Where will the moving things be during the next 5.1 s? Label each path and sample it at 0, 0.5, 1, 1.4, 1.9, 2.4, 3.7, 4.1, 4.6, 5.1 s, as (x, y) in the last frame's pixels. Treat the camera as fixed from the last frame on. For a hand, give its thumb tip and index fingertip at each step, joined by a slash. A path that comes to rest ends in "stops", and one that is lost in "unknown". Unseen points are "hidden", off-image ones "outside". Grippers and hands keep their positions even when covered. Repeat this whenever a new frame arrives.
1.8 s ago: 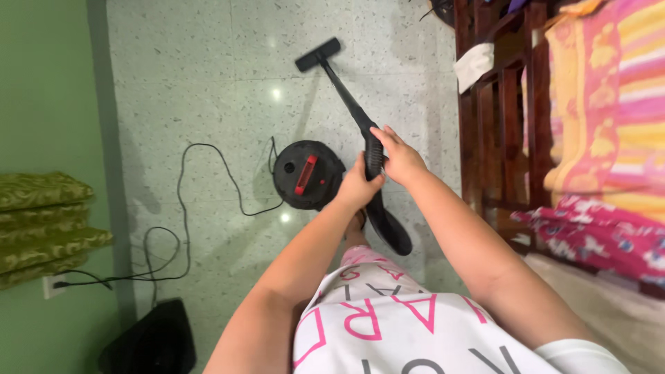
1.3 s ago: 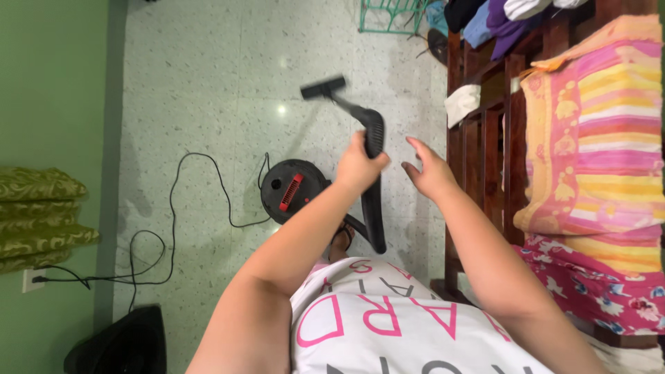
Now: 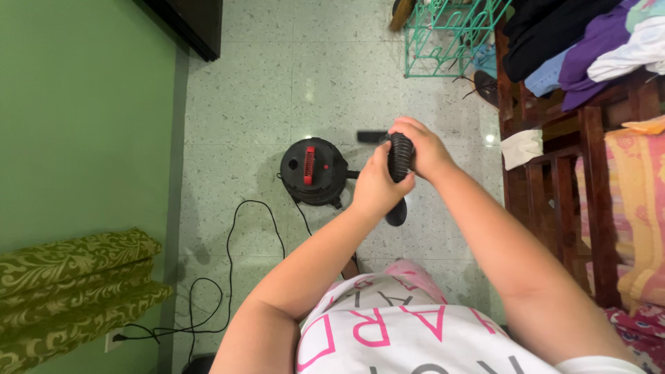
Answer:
black vacuum wand with hose and floor nozzle: (400, 151) (432, 119) (411, 72) (414, 101) (394, 97) (363, 20) (305, 10) outside outside outside
black vacuum canister with red handle: (313, 170) (313, 170) (313, 170) (313, 170) (313, 170) (313, 170) (257, 106) (252, 95) stops
left hand: (411, 178)/(387, 144) (445, 145)/(422, 109) (435, 120)/(414, 94) (435, 127)/(408, 99) (413, 123)/(389, 94) (400, 49)/(372, 35) (308, 66)/(295, 34) outside outside outside
right hand: (398, 150)/(394, 132) (426, 115)/(425, 100) (421, 101)/(414, 85) (406, 113)/(403, 91) (389, 111)/(385, 88) (381, 45)/(370, 30) (313, 48)/(300, 30) outside outside outside

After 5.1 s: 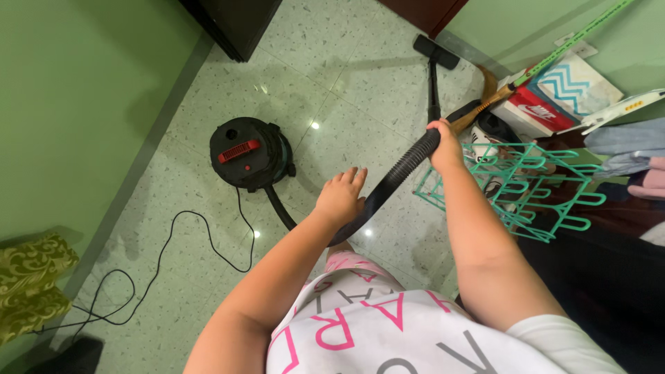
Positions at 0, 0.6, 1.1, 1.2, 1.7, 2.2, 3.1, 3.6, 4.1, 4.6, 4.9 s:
black vacuum wand with hose and floor nozzle: (433, 114) (344, 226) (295, 290) (299, 284) (374, 191) (439, 120) (279, 276) (272, 276) (354, 228) (285, 259) (248, 279)
left hand: (363, 202)/(365, 170) (331, 261)/(330, 222) (271, 326)/(281, 291) (276, 322)/(285, 285) (347, 220)/(359, 189) (386, 191)/(391, 154) (247, 311)/(263, 276) (232, 292)/(257, 276) (319, 235)/(348, 221) (249, 287)/(272, 258) (206, 313)/(230, 286)
right hand: (427, 143)/(429, 128) (342, 230)/(343, 213) (300, 286)/(304, 271) (305, 279)/(307, 266) (369, 199)/(372, 183) (429, 142)/(430, 132) (284, 270)/(292, 255) (271, 266)/(285, 258) (345, 225)/(357, 219) (282, 257)/(289, 244) (250, 269)/(257, 259)

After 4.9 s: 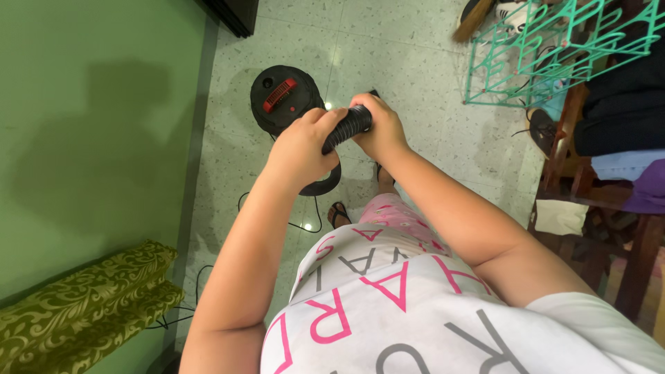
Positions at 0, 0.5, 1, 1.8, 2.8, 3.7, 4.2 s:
black vacuum wand with hose and floor nozzle: (354, 121) (411, 89) (404, 73) (351, 114) (396, 48) (367, 46) outside
left hand: (329, 157)/(345, 114) (389, 120)/(403, 84) (382, 103)/(392, 66) (337, 156)/(338, 112) (386, 86)/(382, 44) (365, 88)/(356, 47) (384, 33)/(375, 15)
right hand: (348, 128)/(355, 107) (406, 100)/(407, 82) (396, 86)/(399, 66) (352, 125)/(344, 101) (386, 58)/(393, 32) (357, 60)/(359, 38) (428, 17)/outside

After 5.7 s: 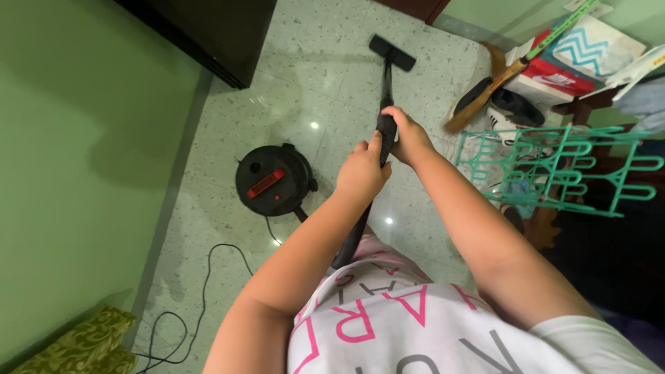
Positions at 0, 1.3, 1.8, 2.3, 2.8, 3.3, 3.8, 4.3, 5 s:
black vacuum wand with hose and floor nozzle: (387, 125) (284, 248) (329, 196) (370, 90) (360, 126) (316, 261) (324, 264) (384, 171) (360, 297)
left hand: (389, 167)/(376, 132) (288, 282)/(268, 248) (335, 232)/(317, 189) (376, 153)/(354, 112) (361, 183)/(342, 143) (307, 303)/(303, 265) (322, 299)/(316, 256) (382, 236)/(359, 208) outside/(344, 348)
right hand: (382, 137)/(386, 110) (293, 244)/(281, 227) (333, 197)/(325, 175) (362, 99)/(370, 78) (360, 137)/(364, 116) (320, 262)/(322, 243) (322, 262)/(321, 250) (389, 166)/(381, 158) (361, 281)/(355, 273)

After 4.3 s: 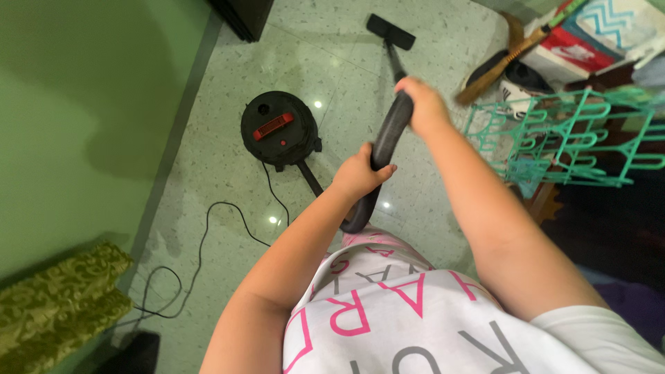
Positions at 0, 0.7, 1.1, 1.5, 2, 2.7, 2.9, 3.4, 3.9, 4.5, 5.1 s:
black vacuum wand with hose and floor nozzle: (401, 104) (367, 232) (370, 280) (381, 300) (398, 212) (395, 290) (379, 330) (362, 304) (422, 205) (422, 253) outside
black vacuum canister with red handle: (279, 128) (279, 132) (276, 157) (287, 178) stops
left hand: (394, 170)/(371, 144) (367, 307)/(347, 285) (368, 360)/(347, 323) (383, 343)/(365, 313) (392, 252)/(379, 222) (394, 330)/(385, 294) (381, 369)/(370, 322) (369, 339)/(363, 291) (413, 261)/(399, 228) (406, 303)/(397, 286) outside
right hand: (405, 102)/(399, 91) (368, 221)/(362, 211) (371, 268)/(365, 257) (379, 296)/(373, 286) (410, 255)/(409, 228) (395, 289)/(396, 280) (382, 324)/(381, 315) (369, 315)/(371, 299) (422, 226)/(419, 218) (421, 268)/(421, 260) outside

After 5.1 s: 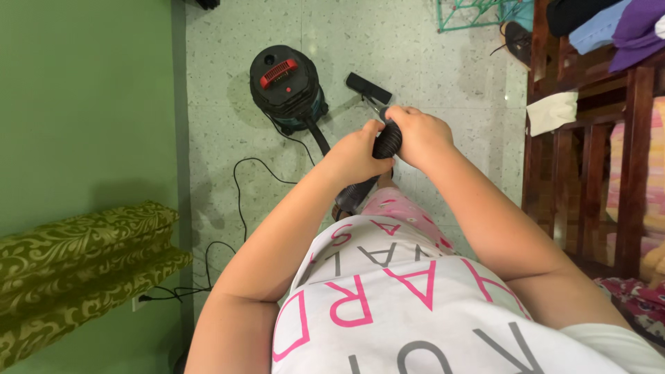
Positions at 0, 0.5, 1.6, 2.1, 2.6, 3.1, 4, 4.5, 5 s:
black vacuum wand with hose and floor nozzle: (390, 133) (413, 71) (369, 126) (384, 98) (390, 14) (424, 47) (394, 148) (400, 80) (403, 103)
left hand: (392, 164)/(381, 126) (417, 130)/(403, 101) (385, 158)/(358, 138) (398, 134)/(374, 119) (409, 49)/(391, 55) (444, 87)/(419, 81) (398, 189)/(383, 171) (411, 116)/(394, 111) (410, 133)/(390, 115)
right hand: (398, 135)/(391, 117) (421, 102)/(409, 87) (364, 130)/(362, 111) (375, 112)/(379, 88) (420, 54)/(419, 24) (427, 66)/(427, 37) (397, 149)/(392, 131) (394, 92)/(395, 71) (412, 103)/(403, 96)

